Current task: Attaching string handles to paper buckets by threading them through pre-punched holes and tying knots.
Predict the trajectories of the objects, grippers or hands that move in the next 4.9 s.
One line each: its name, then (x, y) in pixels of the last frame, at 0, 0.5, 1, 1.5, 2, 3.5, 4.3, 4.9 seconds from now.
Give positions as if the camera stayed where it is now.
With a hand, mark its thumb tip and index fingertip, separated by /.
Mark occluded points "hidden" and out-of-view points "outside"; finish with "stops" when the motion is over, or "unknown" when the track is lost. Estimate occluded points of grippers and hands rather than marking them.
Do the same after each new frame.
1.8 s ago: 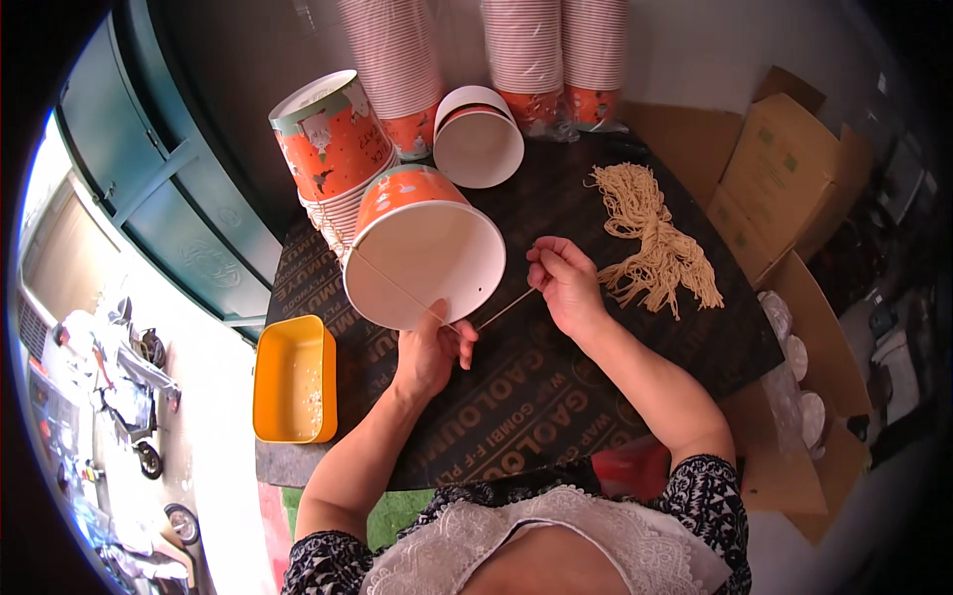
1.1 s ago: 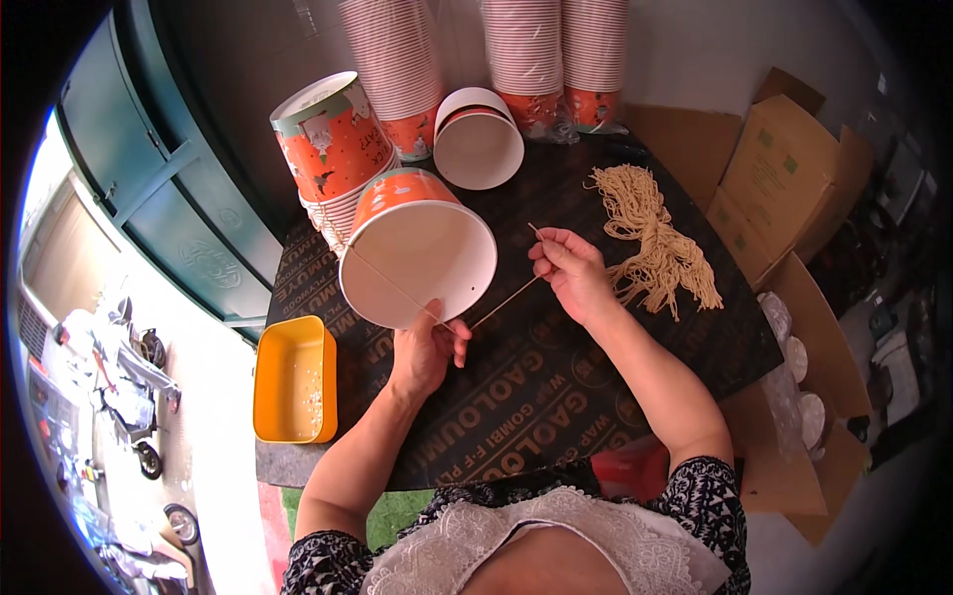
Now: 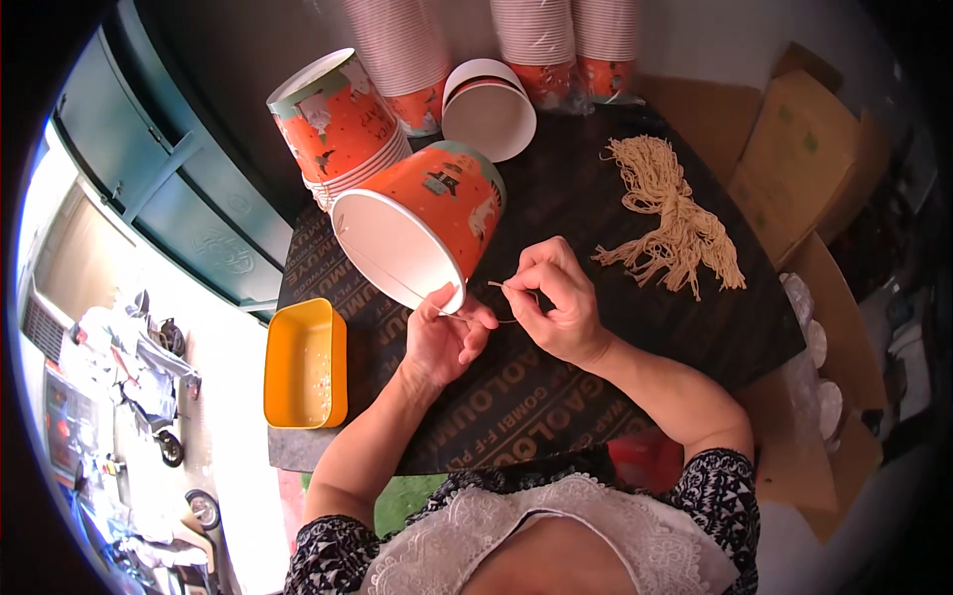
orange printed paper bucket: (420, 223) (432, 229) (432, 229) (437, 230) (438, 237) (424, 285) (431, 272) (438, 269)
beige string handle: (454, 314) (454, 314) (455, 316) (459, 316) (466, 309) (458, 406) (441, 400) (449, 391)
left hand: (441, 281)/(476, 308) (449, 283)/(487, 297) (452, 284)/(489, 304) (459, 286)/(498, 299) (462, 283)/(491, 286) (480, 306)/(475, 293) (476, 309)/(480, 303) (488, 296)/(490, 306)
right hand: (514, 287)/(522, 288) (510, 290)/(518, 294) (512, 294)/(520, 297) (511, 289)/(513, 286) (510, 272)/(512, 284) (495, 300)/(503, 304) (502, 289)/(504, 300) (509, 312)/(507, 309)

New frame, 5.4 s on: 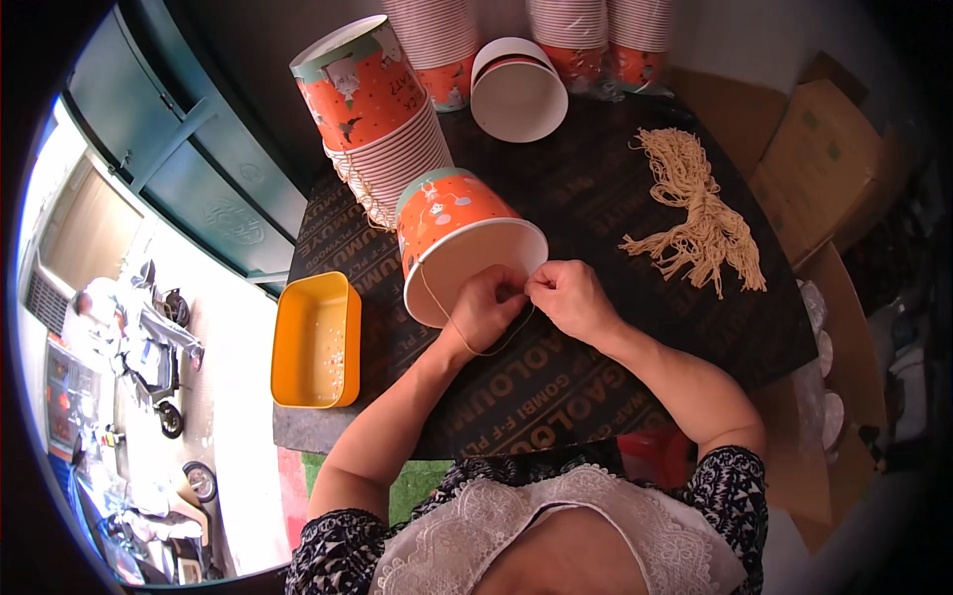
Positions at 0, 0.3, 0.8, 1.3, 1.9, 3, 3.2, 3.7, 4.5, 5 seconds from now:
beige string handle: (479, 354) (480, 346) (478, 350) (476, 348) (469, 343) (483, 341) (483, 340) (483, 346) (475, 335) (470, 344)
left hand: (524, 296)/(524, 285) (522, 293)/(521, 283) (519, 290)/(517, 287) (518, 287)/(516, 287) (516, 291)/(510, 290) (511, 286)/(508, 278) (514, 284)/(513, 277) (514, 285)/(512, 279) (495, 274)/(494, 274) (516, 298)/(513, 297)
right hand: (531, 284)/(532, 286) (529, 279)/(529, 280) (536, 275)/(533, 269) (533, 282)/(534, 279) (533, 274)/(528, 268) (534, 273)/(520, 258) (534, 272)/(519, 261) (529, 280)/(526, 273) (536, 291)/(532, 283) (539, 291)/(533, 282)

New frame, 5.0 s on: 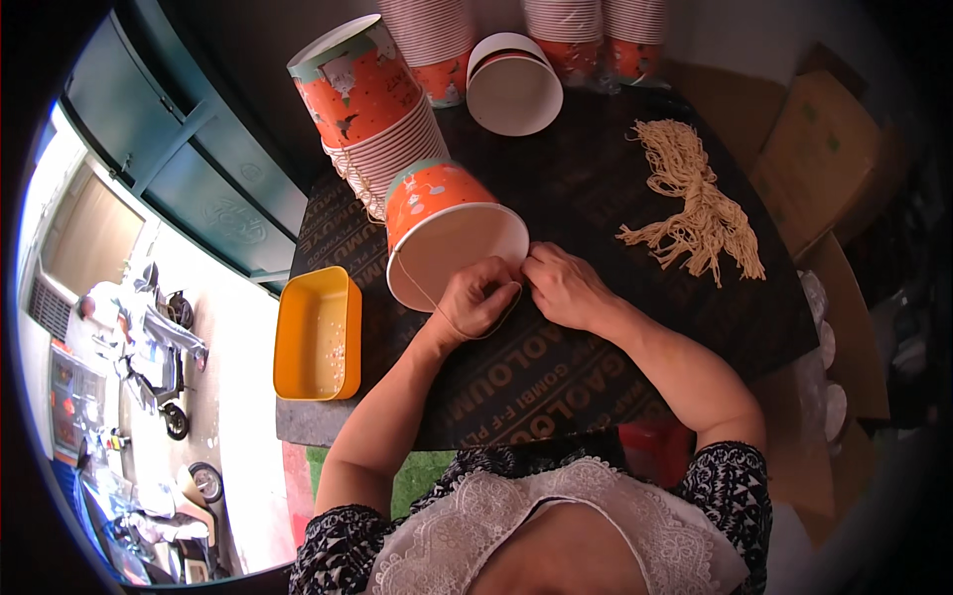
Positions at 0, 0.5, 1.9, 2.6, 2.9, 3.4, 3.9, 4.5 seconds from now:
beige string handle: (469, 336) (481, 325) (493, 312) (481, 270) stops
left hand: (514, 289)/(510, 289) (513, 276)/(509, 273) (510, 281)/(513, 273) stops

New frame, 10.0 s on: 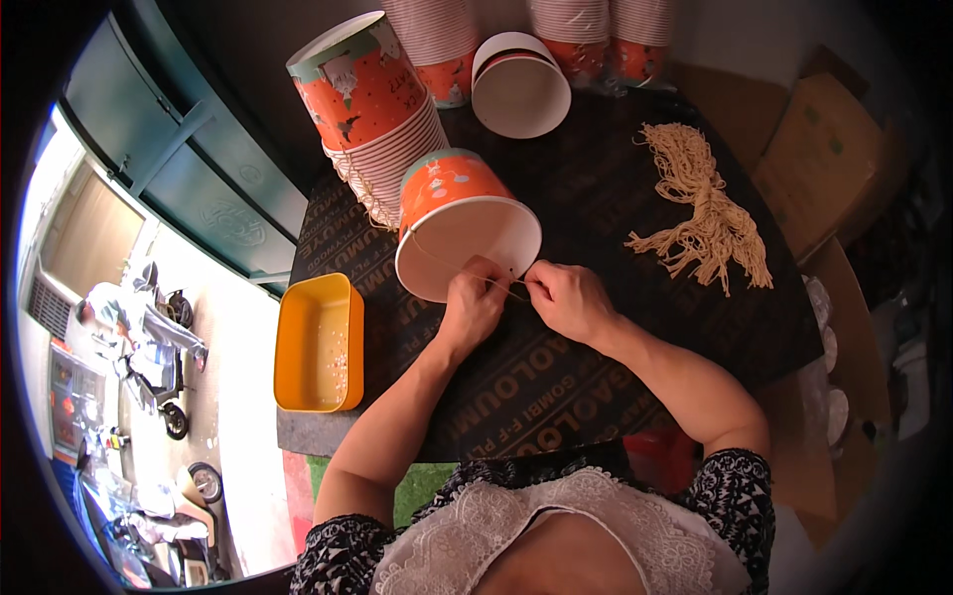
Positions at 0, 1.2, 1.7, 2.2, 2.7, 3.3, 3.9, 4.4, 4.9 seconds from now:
orange printed paper bucket: (466, 225) (478, 217) (493, 175) (404, 169) (353, 174) (355, 172) (329, 173) (352, 175) (352, 169)
beige string handle: (484, 280) (482, 261) (522, 256) (468, 274) (437, 291) (438, 287) (450, 181) (452, 200) (442, 197)
left hand: (503, 283)/(502, 282) (504, 273)/(500, 279) (349, 285)/(365, 298) (258, 136)/(290, 130) (218, 168)/(236, 178) (209, 174)/(233, 184) (204, 171)/(226, 187) (237, 165)/(252, 183) (234, 175)/(251, 193)
right hand: (533, 281)/(534, 279) (533, 246)/(546, 268) (561, 209)/(561, 237) (521, 169)/(532, 187) (464, 182)/(484, 198) (457, 181)/(464, 189) (504, 181)/(492, 136) (386, 284)/(366, 274) (418, 251)/(436, 258)

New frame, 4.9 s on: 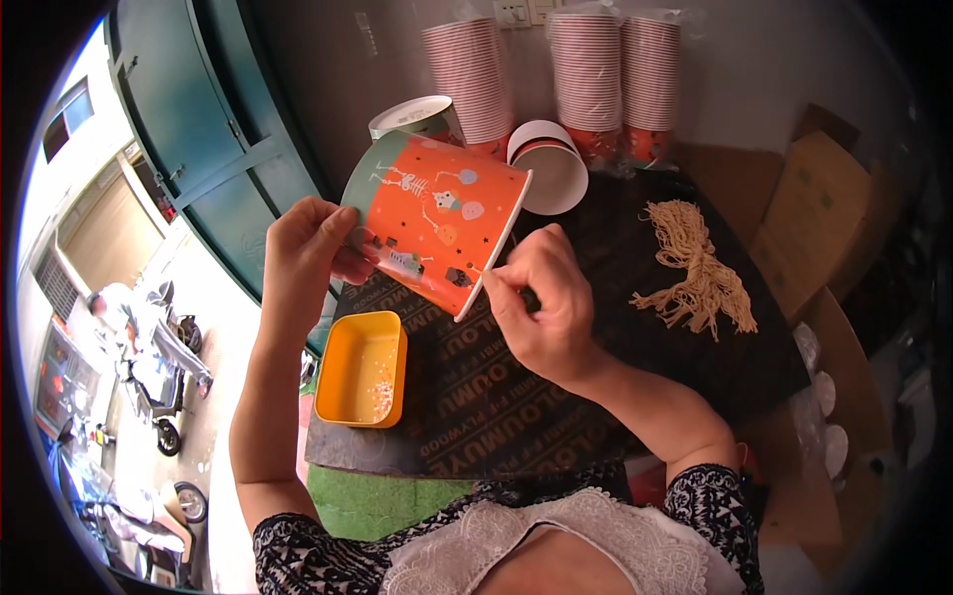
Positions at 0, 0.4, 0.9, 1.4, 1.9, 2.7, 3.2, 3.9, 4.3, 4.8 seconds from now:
orange printed paper bucket: (439, 220) (326, 214) (300, 153) (355, 109) (401, 106) (414, 129) (419, 140) (422, 150) stops
beige string handle: (506, 245) (380, 284) (346, 203) (367, 188) (388, 173) hidden hidden hidden hidden hidden
left hand: (348, 204)/(353, 223) (244, 214)/(248, 226) (248, 147)/(242, 160) (305, 89)/(297, 99) (353, 81)/(344, 85) (373, 105)/(369, 100) (379, 117)/(375, 110) (385, 119)/(378, 112) (452, 76)/(442, 72) (453, 90)/(447, 93)
right hand: (489, 280)/(503, 284) (519, 377)/(517, 369) (563, 330)/(562, 332) (565, 335)/(567, 338) (563, 340)/(565, 340) (570, 336)/(570, 338) (570, 335)/(570, 336) (569, 334)/(570, 336) (567, 337)/(569, 339) (562, 346)/(563, 345)

